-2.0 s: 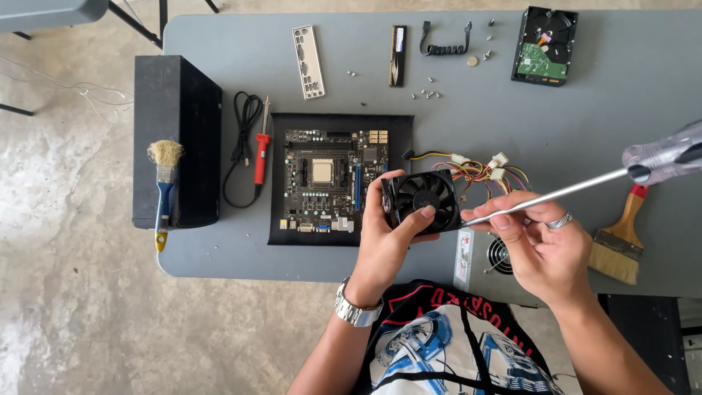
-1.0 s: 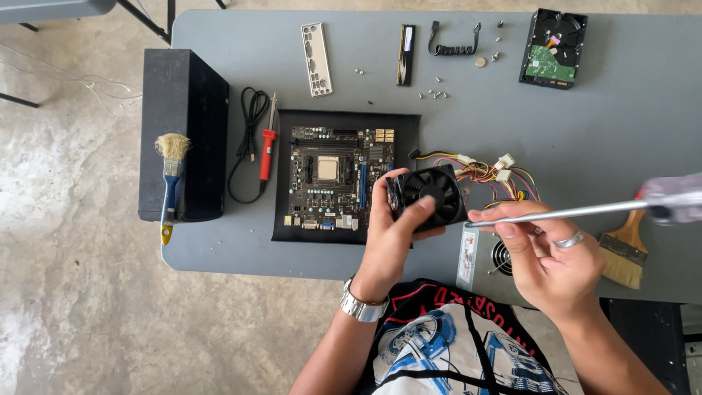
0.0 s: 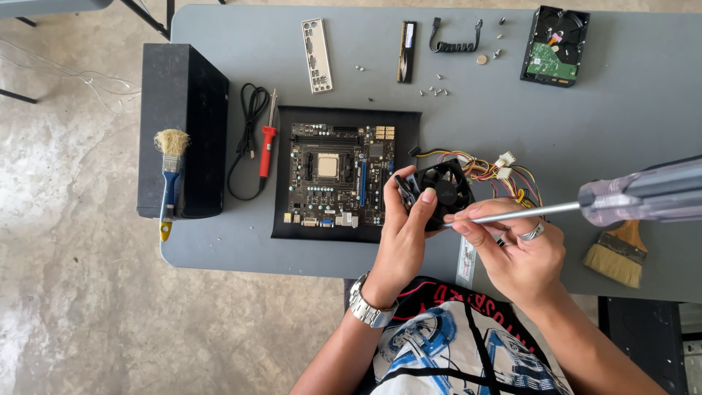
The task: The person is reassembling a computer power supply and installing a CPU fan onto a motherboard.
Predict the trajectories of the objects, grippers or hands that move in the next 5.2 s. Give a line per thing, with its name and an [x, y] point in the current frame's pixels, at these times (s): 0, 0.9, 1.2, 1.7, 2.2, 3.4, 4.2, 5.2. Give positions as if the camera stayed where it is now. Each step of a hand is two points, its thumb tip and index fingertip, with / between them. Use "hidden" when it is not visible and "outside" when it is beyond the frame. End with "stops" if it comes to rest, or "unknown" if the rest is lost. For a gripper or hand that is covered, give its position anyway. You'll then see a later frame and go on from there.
black CPU fan: [439, 194] [470, 218] [471, 217] [464, 213] [446, 212] [312, 182] [378, 182] [339, 160]
long screwdriver with clear purple handle: [585, 205] [633, 186] [629, 184] [616, 219] [634, 190] [610, 168] [594, 180] [594, 180]
left hand: [427, 195]/[415, 172] [459, 218]/[458, 183] [461, 216]/[460, 183] [461, 214]/[456, 184] [439, 213]/[432, 182] [301, 175]/[301, 159] [360, 173]/[355, 161] [314, 157]/[318, 150]
right hand: [458, 222]/[470, 215] [504, 186]/[506, 178] [502, 191]/[503, 180] [489, 198]/[503, 191] [534, 187]/[541, 184] [594, 199]/[595, 209] [404, 190]/[408, 180] [353, 161]/[363, 167]

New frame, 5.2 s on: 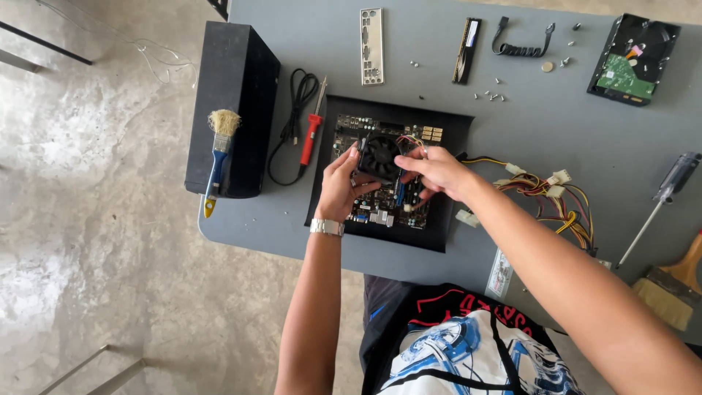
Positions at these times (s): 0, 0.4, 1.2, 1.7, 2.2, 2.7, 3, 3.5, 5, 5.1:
left hand: [356, 151]/[359, 144] [344, 151]/[344, 145] [345, 155]/[345, 147] [345, 156]/[346, 146] [346, 158]/[347, 150] [343, 158]/[347, 149] [337, 155]/[344, 153] [345, 149]/[348, 150] [347, 155]/[351, 143] [357, 162]/[346, 124]
right hand: [394, 160]/[403, 166] [377, 161]/[391, 156] [377, 167]/[387, 166] [377, 164]/[388, 166] [379, 166]/[390, 163] [392, 165]/[390, 162] [394, 166]/[394, 162] [393, 170]/[393, 166] [390, 167]/[395, 160] [392, 167]/[396, 160]

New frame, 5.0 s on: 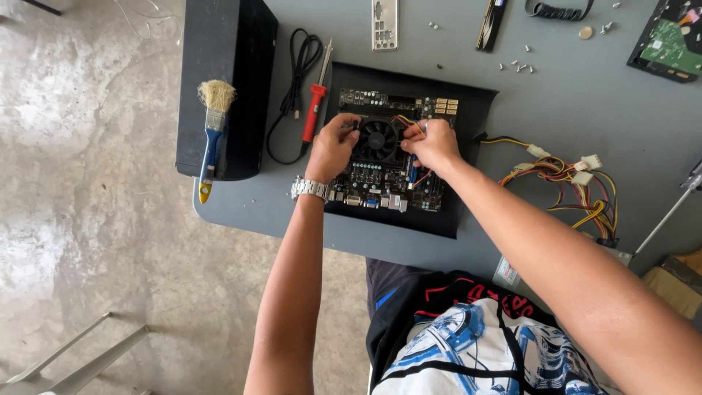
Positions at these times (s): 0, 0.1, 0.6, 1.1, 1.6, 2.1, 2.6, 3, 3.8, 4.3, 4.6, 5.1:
gray power supply with colored wires: [518, 280] [518, 280] [518, 280] [518, 280] [518, 280] [518, 280] [518, 280] [518, 280] [518, 280] [518, 280] [518, 280] [568, 280]
left hand: [356, 134]/[360, 119] [366, 141]/[355, 97] [405, 149]/[408, 141] [365, 113]/[367, 110] [359, 133]/[358, 119] [355, 122]/[344, 138] [350, 142]/[352, 153] [349, 147]/[352, 152] [449, 203]/[435, 181] [316, 147]/[325, 153] [328, 132]/[324, 129] [323, 127]/[327, 124]
right hand: [402, 147]/[407, 138] [404, 146]/[408, 138] [444, 147]/[440, 142] [457, 171]/[456, 157] [442, 168]/[444, 145] [441, 178]/[437, 155] [435, 193]/[431, 163] [432, 196]/[430, 165] [444, 186]/[432, 174] [583, 233]/[580, 220] [624, 290]/[645, 272] [607, 288]/[608, 270]

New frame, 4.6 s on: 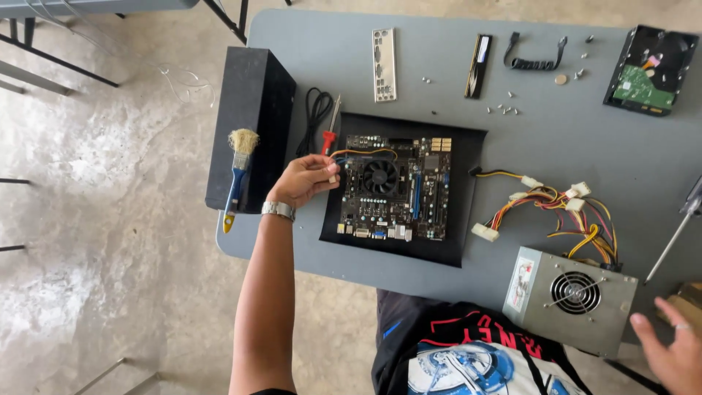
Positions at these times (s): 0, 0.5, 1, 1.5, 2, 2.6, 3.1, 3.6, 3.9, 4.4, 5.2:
gray power supply with colored wires: [570, 300] [572, 302] [574, 302] [574, 302] [574, 304] [572, 302] [572, 305] [570, 316] [565, 298] [572, 292] [584, 296]
left hand: [335, 168]/[332, 166] [333, 166]/[336, 163] [339, 164]/[352, 159] [345, 162]/[351, 161] [345, 162]/[349, 164] [346, 165]/[347, 165] [350, 162]/[347, 175] [351, 160]/[349, 172] [359, 155]/[353, 164] [553, 295]/[525, 252] [608, 269]/[607, 266]
right hand: [637, 316]/[657, 299] [616, 313]/[616, 296] [616, 316]/[618, 296] [613, 309]/[616, 289] [612, 312]/[614, 287] [611, 309]/[615, 284] [609, 303]/[617, 285] [615, 312]/[631, 286] [624, 286]/[629, 269] [583, 276]/[618, 255] [660, 253]/[668, 254]

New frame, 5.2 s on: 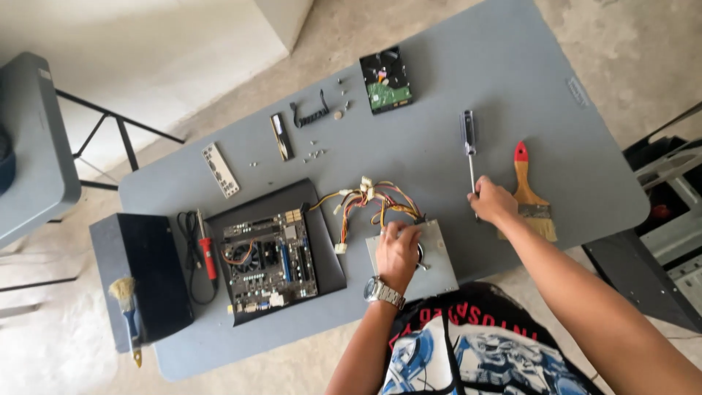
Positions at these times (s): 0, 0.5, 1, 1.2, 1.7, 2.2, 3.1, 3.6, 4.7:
long screwdriver with clear purple handle: [471, 160] [498, 209] [469, 245] [464, 246] [464, 254] [467, 237] [443, 223] hidden [438, 248]
gray power supply with colored wires: [416, 263] [411, 261] [409, 260] [409, 260] [410, 247] [412, 239] stops
left hand: [418, 234]/[417, 232] [406, 223]/[399, 231] [394, 286]/[400, 276] [422, 279]/[415, 268] [431, 252]/[425, 247] [433, 242]/[429, 236] [432, 242]/[431, 240] [430, 249]/[428, 254] [439, 250]/[433, 254]
right hand: [468, 195]/[477, 192] [458, 247]/[457, 242] [437, 262]/[438, 256] [433, 263]/[434, 260] [433, 253]/[430, 253] [435, 241]/[434, 238] [457, 263]/[465, 196] [448, 266]/[453, 276] [461, 252]/[452, 265]

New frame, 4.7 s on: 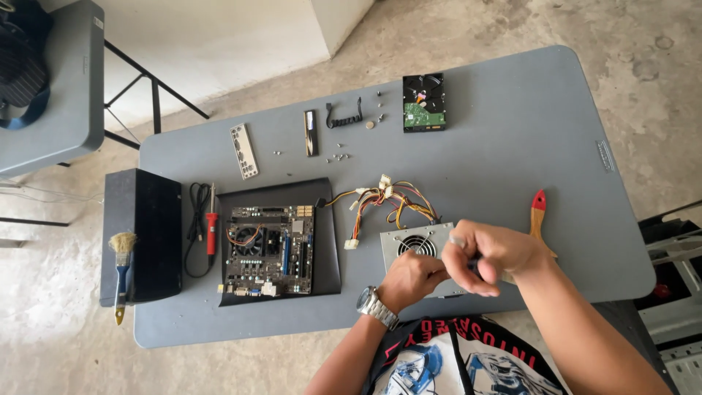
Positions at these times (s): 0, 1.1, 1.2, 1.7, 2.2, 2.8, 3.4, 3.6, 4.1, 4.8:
long screwdriver with clear purple handle: [469, 264] [458, 258] [459, 253] [465, 248] [496, 242] [441, 209] [412, 211] [405, 213] [408, 212] [408, 205]
left hand: [449, 272]/[441, 275] [454, 270]/[436, 270] [459, 268]/[439, 265] [451, 251]/[447, 246] [447, 266]/[443, 263] [401, 269]/[406, 274] [419, 242]/[399, 220] [421, 244]/[398, 224] [420, 245]/[402, 225] [410, 237]/[404, 219]
right hand: [491, 273]/[472, 286] [434, 283]/[444, 250] [445, 274]/[460, 240] [479, 301]/[462, 239] [517, 215]/[512, 233] [469, 173]/[455, 194] [419, 183]/[406, 199] [407, 196]/[403, 203] [414, 190]/[415, 209] [387, 197]/[414, 214]

